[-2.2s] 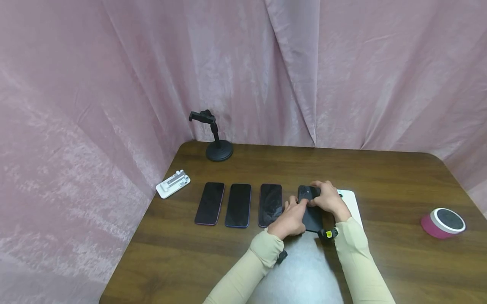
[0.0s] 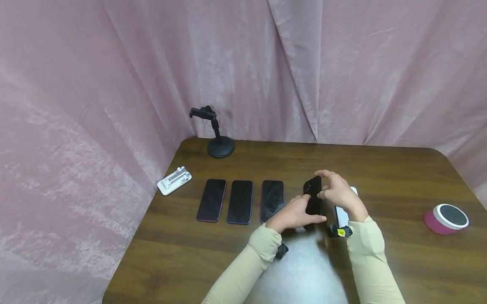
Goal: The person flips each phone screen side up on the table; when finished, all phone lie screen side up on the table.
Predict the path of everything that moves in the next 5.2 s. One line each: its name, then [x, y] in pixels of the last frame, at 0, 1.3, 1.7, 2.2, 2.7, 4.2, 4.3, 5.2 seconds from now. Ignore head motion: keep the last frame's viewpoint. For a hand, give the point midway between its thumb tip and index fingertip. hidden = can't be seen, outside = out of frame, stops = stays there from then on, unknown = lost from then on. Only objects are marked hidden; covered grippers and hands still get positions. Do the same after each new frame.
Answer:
left hand: [314, 207] [306, 209] [302, 208] [299, 208] [300, 207] [299, 217] [301, 213] [322, 198]
right hand: [314, 183] [303, 185] [304, 188] [308, 192] [312, 193] [313, 194] [313, 193] [333, 179]

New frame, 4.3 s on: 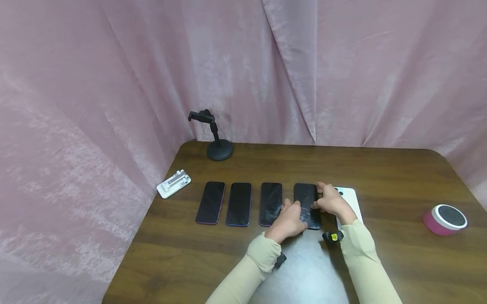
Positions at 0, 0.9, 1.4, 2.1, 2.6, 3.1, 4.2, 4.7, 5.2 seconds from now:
left hand: [299, 215] [321, 199] [338, 206] [340, 216] [339, 221] [339, 220] [346, 222] [353, 215] [355, 212]
right hand: [311, 195] [331, 181] [345, 191] [346, 199] [344, 200] [345, 198] [347, 198] [347, 194] [347, 190]

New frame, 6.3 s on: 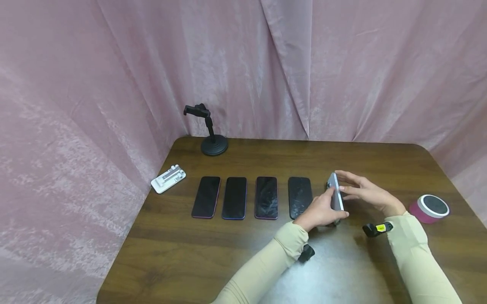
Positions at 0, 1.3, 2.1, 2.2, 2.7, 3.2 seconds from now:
left hand: [339, 199] [335, 207] [327, 208] [328, 209] [333, 204] unknown
right hand: [334, 180] [331, 187] [332, 191] stops

